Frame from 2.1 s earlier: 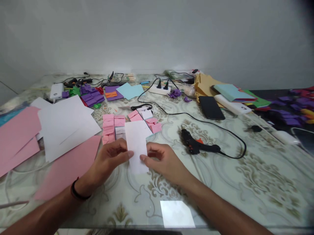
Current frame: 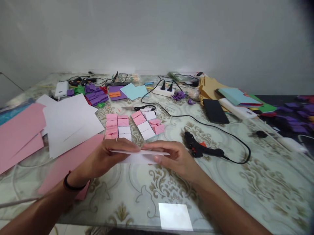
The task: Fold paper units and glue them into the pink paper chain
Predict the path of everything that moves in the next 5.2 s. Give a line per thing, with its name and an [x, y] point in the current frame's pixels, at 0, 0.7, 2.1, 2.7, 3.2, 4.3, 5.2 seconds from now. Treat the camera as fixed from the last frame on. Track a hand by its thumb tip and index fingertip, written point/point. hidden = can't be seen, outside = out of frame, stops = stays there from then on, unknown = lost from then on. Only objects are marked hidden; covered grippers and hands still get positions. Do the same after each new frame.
white folded paper: [140, 155] [143, 158] [134, 163] [136, 175] [138, 179] [137, 167] [133, 154]
left hand: [131, 153]/[141, 151] [132, 155]/[144, 149] [139, 153]/[137, 153] [142, 159]/[143, 169] [143, 162]/[142, 174] [140, 153]/[136, 162] [137, 153]/[134, 161]
right hand: [151, 157]/[143, 147] [154, 148]/[143, 151] [140, 155]/[140, 149] [138, 157]/[146, 160] [140, 154]/[147, 162] [136, 158]/[143, 166] [136, 160]/[145, 171]

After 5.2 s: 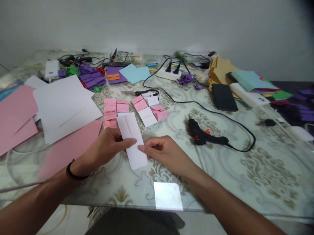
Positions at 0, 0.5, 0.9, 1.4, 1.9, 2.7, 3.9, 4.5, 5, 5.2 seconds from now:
white folded paper: [132, 141] [129, 133] [135, 144] [136, 151] [139, 161] [143, 177] [125, 137] [142, 135] [143, 133] [145, 137]
left hand: [136, 140]/[134, 147] [136, 138]/[133, 144] [140, 146]/[140, 153] [143, 146]/[144, 157] [142, 145]/[141, 154] [142, 151]/[131, 161] [113, 115]/[113, 122] [129, 129]/[132, 126] [133, 139]/[131, 133] [136, 146]/[136, 143]
right hand: [136, 147]/[146, 157] [135, 149]/[141, 155] [138, 145]/[143, 152] [139, 145]/[147, 153] [139, 143]/[149, 156] [140, 145]/[150, 157] [151, 148]/[156, 152] [151, 136]/[149, 132] [151, 136]/[150, 120] [148, 141]/[153, 115]

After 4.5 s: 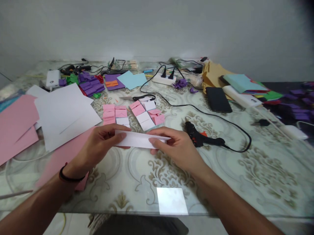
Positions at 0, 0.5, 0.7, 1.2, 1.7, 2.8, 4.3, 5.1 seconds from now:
white folded paper: [140, 140] [141, 138] [143, 142] [141, 146] [141, 144] [139, 148] [139, 153] [137, 155]
left hand: [128, 135]/[130, 131] [131, 144]/[129, 138] [135, 151]/[134, 148] [142, 158]/[137, 165] [139, 153]/[135, 164] [139, 154]/[133, 163] [137, 146]/[139, 149] [138, 146]/[138, 146]
right hand: [149, 140]/[146, 137] [148, 141]/[147, 125] [145, 145]/[149, 120] [141, 150]/[147, 151] [143, 146]/[148, 149] [154, 136]/[159, 143] [139, 149]/[143, 147] [139, 147]/[138, 148]

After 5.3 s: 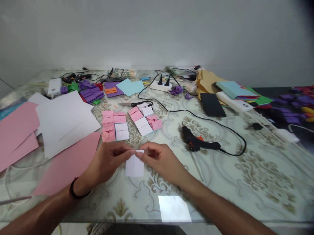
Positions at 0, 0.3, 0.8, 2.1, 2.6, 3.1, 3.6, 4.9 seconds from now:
white folded paper: [135, 163] [135, 155] [135, 144] [132, 155] [135, 166] [133, 173] [140, 180] [131, 166]
left hand: [135, 150]/[134, 156] [136, 152]/[134, 148] [135, 150]/[131, 135] [131, 146]/[132, 151] [132, 149]/[128, 155] [132, 151]/[135, 155] [130, 152]/[136, 151] [137, 156]/[125, 166]
right hand: [135, 154]/[139, 159] [136, 149]/[144, 159] [138, 150]/[138, 135] [141, 152]/[139, 147] [141, 151]/[135, 143] [141, 154]/[137, 149] [141, 154]/[138, 150] [139, 153]/[140, 150]

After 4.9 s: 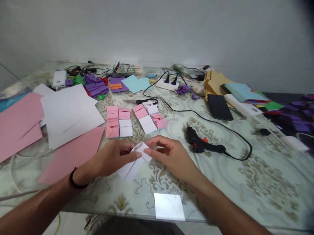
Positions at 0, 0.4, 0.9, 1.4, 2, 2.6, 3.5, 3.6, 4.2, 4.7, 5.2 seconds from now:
white folded paper: [134, 163] [136, 164] [136, 166] [137, 164] [140, 160] [140, 160] [137, 162] [137, 162] [137, 161] [134, 160] [131, 158]
left hand: [141, 152]/[128, 162] [139, 155]/[123, 162] [140, 157]/[125, 166] [139, 156]/[123, 164] [138, 151]/[141, 152] [136, 152]/[145, 152] [139, 156]/[129, 165] [140, 156]/[131, 166] [138, 155]/[128, 165] [141, 156]/[124, 162] [141, 152]/[137, 163]
right hand: [143, 150]/[144, 147] [141, 153]/[143, 154] [140, 152]/[145, 157] [142, 151]/[145, 156] [143, 150]/[146, 155] [144, 152]/[143, 156] [141, 151]/[148, 160] [140, 151]/[148, 160] [141, 150]/[146, 157] [140, 152]/[144, 158] [143, 148]/[142, 148]

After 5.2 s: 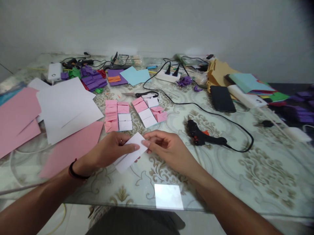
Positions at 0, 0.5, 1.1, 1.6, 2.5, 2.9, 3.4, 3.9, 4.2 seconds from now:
white folded paper: [130, 152] [133, 150] [133, 149] [132, 150] [131, 151] [132, 150] [132, 149] [135, 156] [136, 158]
left hand: [141, 145]/[137, 156] [142, 143]/[143, 150] [141, 142]/[139, 151] [141, 142]/[137, 151] [140, 144]/[136, 153] [140, 143]/[135, 153] [139, 141]/[136, 152] [143, 149]/[138, 158] [143, 150]/[131, 160]
right hand: [142, 142]/[142, 141] [147, 146]/[143, 137] [147, 140]/[148, 145] [144, 140]/[146, 151] [143, 141]/[146, 148] [144, 142]/[150, 147] [147, 140]/[150, 143] [144, 142]/[149, 147] [144, 142]/[147, 145]

